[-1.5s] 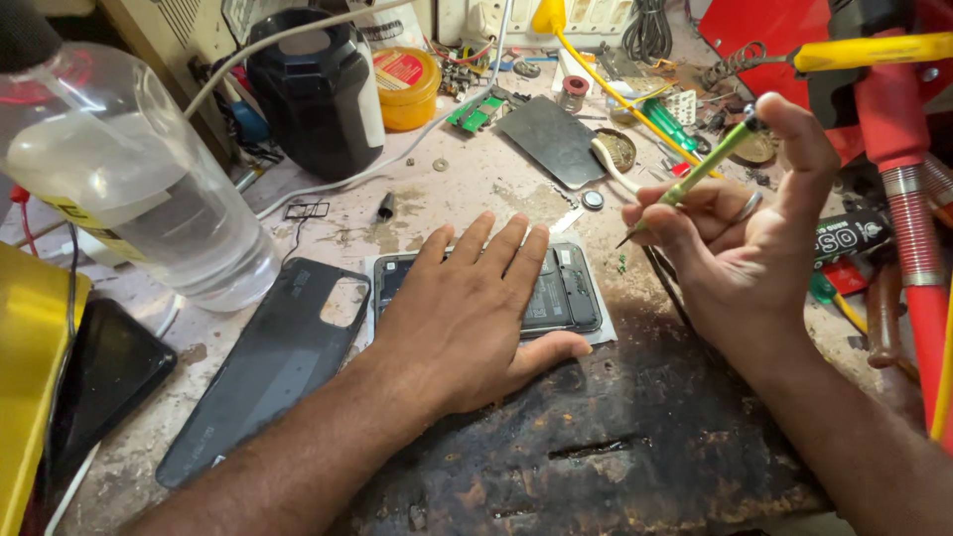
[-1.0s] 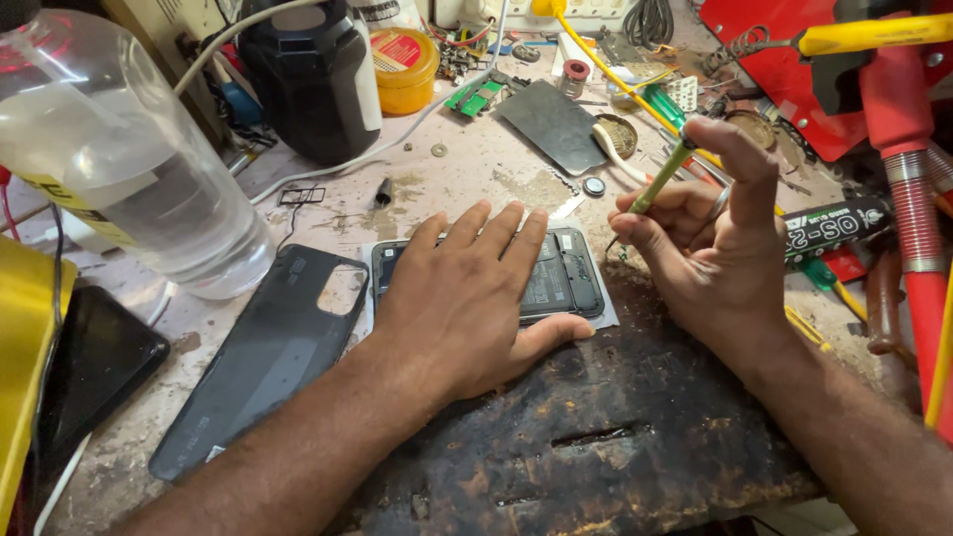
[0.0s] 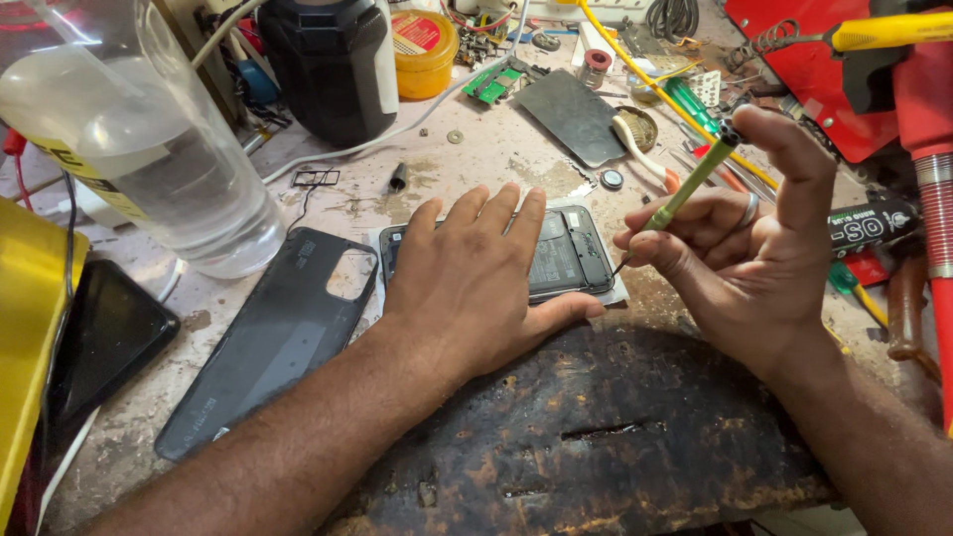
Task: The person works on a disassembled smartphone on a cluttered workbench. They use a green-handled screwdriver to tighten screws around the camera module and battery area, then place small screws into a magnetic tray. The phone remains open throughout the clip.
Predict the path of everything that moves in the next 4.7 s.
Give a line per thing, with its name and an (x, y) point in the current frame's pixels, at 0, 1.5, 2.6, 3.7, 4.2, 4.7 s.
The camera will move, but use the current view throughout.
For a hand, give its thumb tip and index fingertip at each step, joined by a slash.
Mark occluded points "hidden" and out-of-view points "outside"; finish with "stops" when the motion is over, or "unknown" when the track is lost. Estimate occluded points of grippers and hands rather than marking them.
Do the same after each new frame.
green-handled screwdriver: (677, 201) (716, 204) (675, 205) (665, 219) (655, 211) (657, 235)
left hand: (598, 318)/(528, 193) (627, 298)/(605, 290) (553, 227)/(515, 242) (579, 306)/(534, 211) stops
right hand: (644, 238)/(736, 139) (667, 246)/(824, 121) (646, 246)/(733, 140) (655, 256)/(728, 176) (639, 257)/(703, 158) (634, 271)/(704, 188)

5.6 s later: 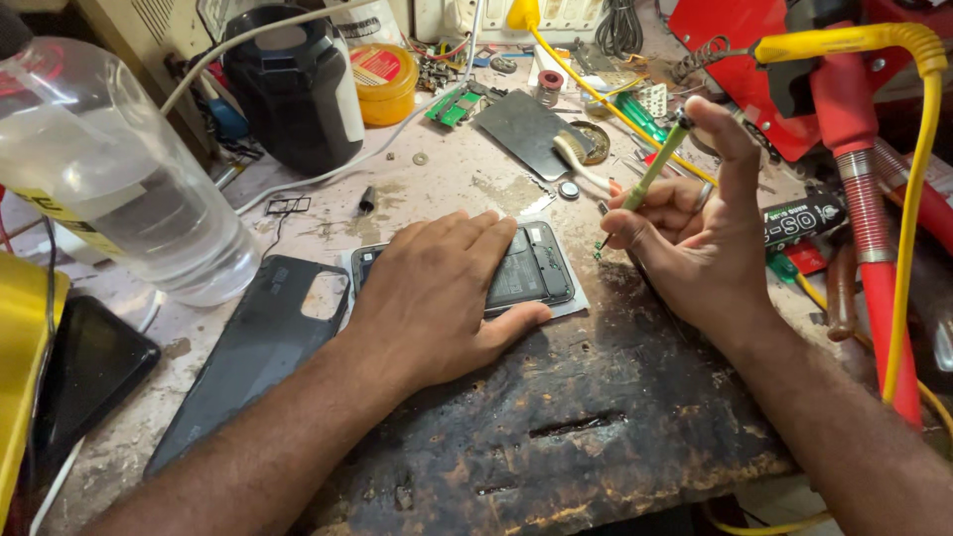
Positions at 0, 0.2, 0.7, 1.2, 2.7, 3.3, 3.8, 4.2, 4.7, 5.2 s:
green-handled screwdriver: (645, 182) (633, 188) (636, 192) (600, 216) (594, 223) (593, 227) (592, 227) (589, 229) (600, 246) (594, 239)
left hand: (541, 318)/(500, 222) (544, 318)/(500, 222) (547, 321)/(503, 222) (543, 325)/(499, 226) (541, 322)/(499, 226) (542, 322)/(499, 226) (544, 321)/(498, 229) (542, 322)/(497, 228) (542, 324)/(496, 232) (537, 323)/(497, 243)
right hand: (609, 220)/(688, 112) (603, 231)/(671, 125) (599, 236)/(696, 122) (575, 262)/(643, 143) (575, 268)/(633, 154) (578, 269)/(635, 155) (578, 270)/(630, 158) (571, 279)/(630, 165) (599, 264)/(655, 189) (578, 275)/(641, 195)

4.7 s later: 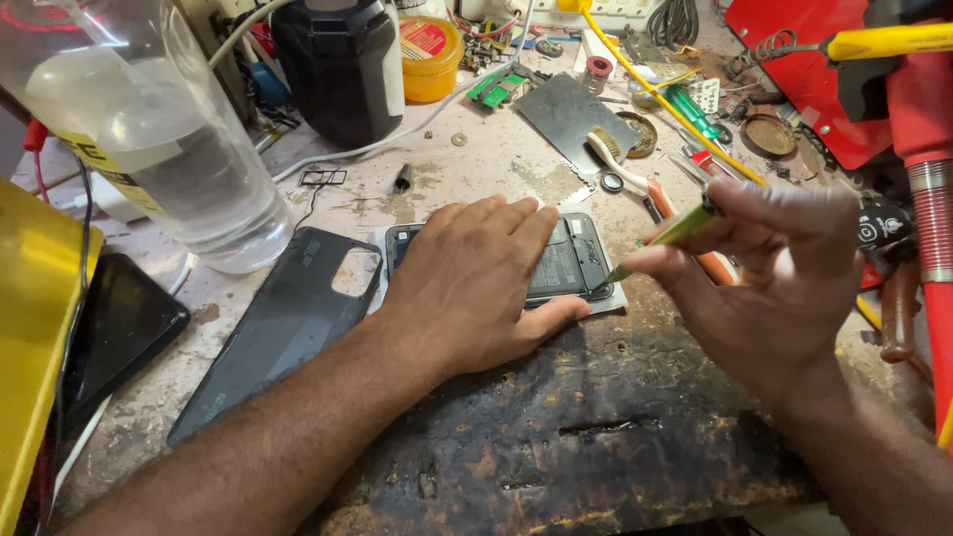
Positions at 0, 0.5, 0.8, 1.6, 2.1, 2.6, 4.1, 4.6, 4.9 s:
green-handled screwdriver: (658, 243) (655, 235) (648, 237) (648, 242) (632, 254) (754, 160) (659, 181) (642, 197) (638, 200)
left hand: (581, 320)/(538, 220) (577, 318)/(538, 232) (587, 315)/(547, 213) (590, 319)/(547, 211) (592, 318)/(549, 220) (582, 318)/(545, 232) (586, 327)/(545, 220) (583, 330)/(543, 221) (585, 336)/(560, 222)
right hand: (653, 261)/(730, 186) (631, 272)/(716, 191) (631, 269)/(723, 189) (625, 276)/(709, 192) (619, 291)/(676, 214) (679, 202)/(809, 117) (620, 223)/(733, 98) (606, 239)/(703, 121) (604, 241)/(696, 117)

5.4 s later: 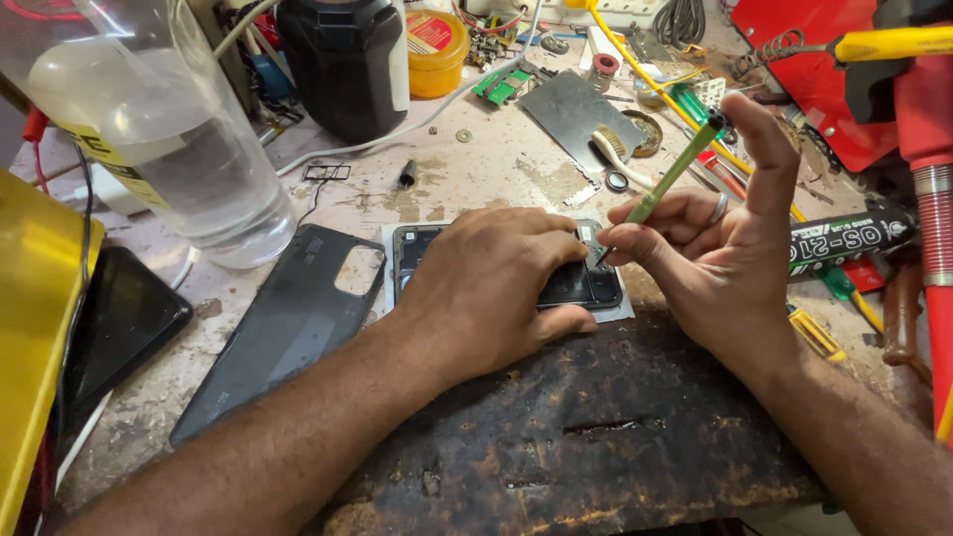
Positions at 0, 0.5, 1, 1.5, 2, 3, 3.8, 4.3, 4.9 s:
green-handled screwdriver: (658, 192) (649, 200) (652, 214) (640, 207) (640, 211) (630, 223) (651, 205) (658, 174) (646, 168)
left hand: (586, 338)/(572, 262) (591, 341)/(574, 260) (586, 325)/(556, 258) (580, 331)/(555, 261) (588, 329)/(565, 243) (586, 329)/(565, 250) (586, 329)/(567, 247) (587, 330)/(565, 243) (585, 330)/(556, 252)
right hand: (614, 235)/(723, 121) (613, 240)/(711, 131) (643, 230)/(717, 170) (624, 230)/(698, 149) (619, 238)/(694, 145) (609, 263)/(678, 172) (616, 250)/(705, 129) (618, 212)/(724, 90) (603, 205)/(706, 86)

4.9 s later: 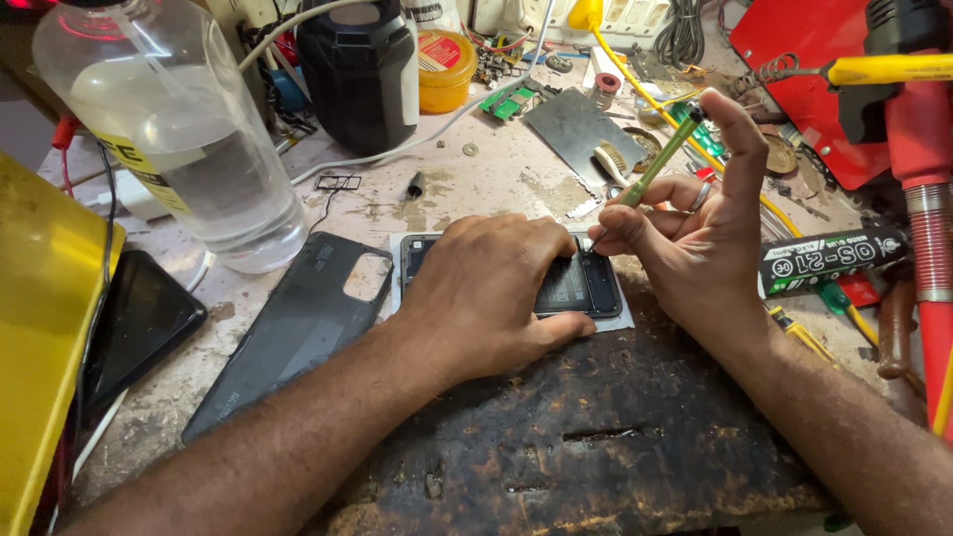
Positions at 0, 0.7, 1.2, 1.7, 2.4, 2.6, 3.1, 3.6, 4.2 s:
green-handled screwdriver: (646, 180) (643, 179) (650, 180) (643, 186) (636, 198) (619, 200) (630, 188) (624, 194) (620, 193)
left hand: (587, 336)/(559, 260) (588, 334)/(584, 257) (589, 345)/(567, 260) (592, 344)/(569, 259) (562, 231)/(544, 240) (589, 331)/(547, 276) (592, 349)/(551, 273) stops
right hand: (605, 215)/(703, 102) (605, 215)/(697, 106) (608, 216)/(710, 107) (605, 217)/(697, 121) (610, 211)/(684, 145) (609, 202)/(664, 136) (614, 198)/(667, 129) (606, 223)/(659, 140) (605, 221)/(662, 122)

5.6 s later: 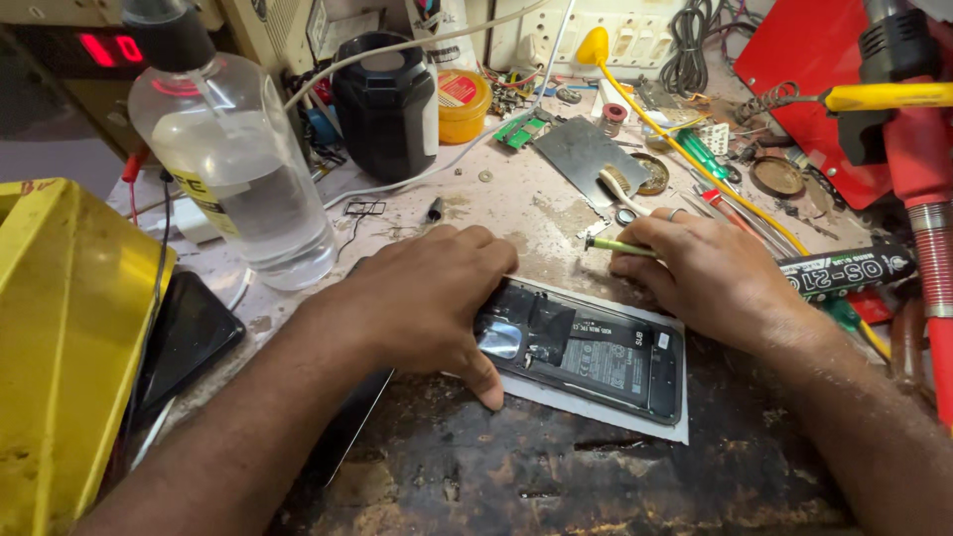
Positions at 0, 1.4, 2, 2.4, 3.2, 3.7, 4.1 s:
green-handled screwdriver: (628, 249) (599, 254) (614, 209) (606, 222) (601, 227) (597, 233) (606, 236)
open black smartphone: (573, 348) (593, 348) (598, 347) stops
left hand: (502, 406)/(508, 270) (532, 393)/(549, 305) (536, 391)/(549, 308) (540, 390)/(549, 307) (538, 391)/(550, 309) (538, 415)/(547, 308) (540, 401)/(545, 309)
right hand: (622, 267)/(630, 244) (589, 280)/(571, 269) (593, 248)/(683, 133) (584, 263)/(648, 156) (583, 265)/(635, 165) (584, 261)/(630, 170) (591, 251)/(648, 187)

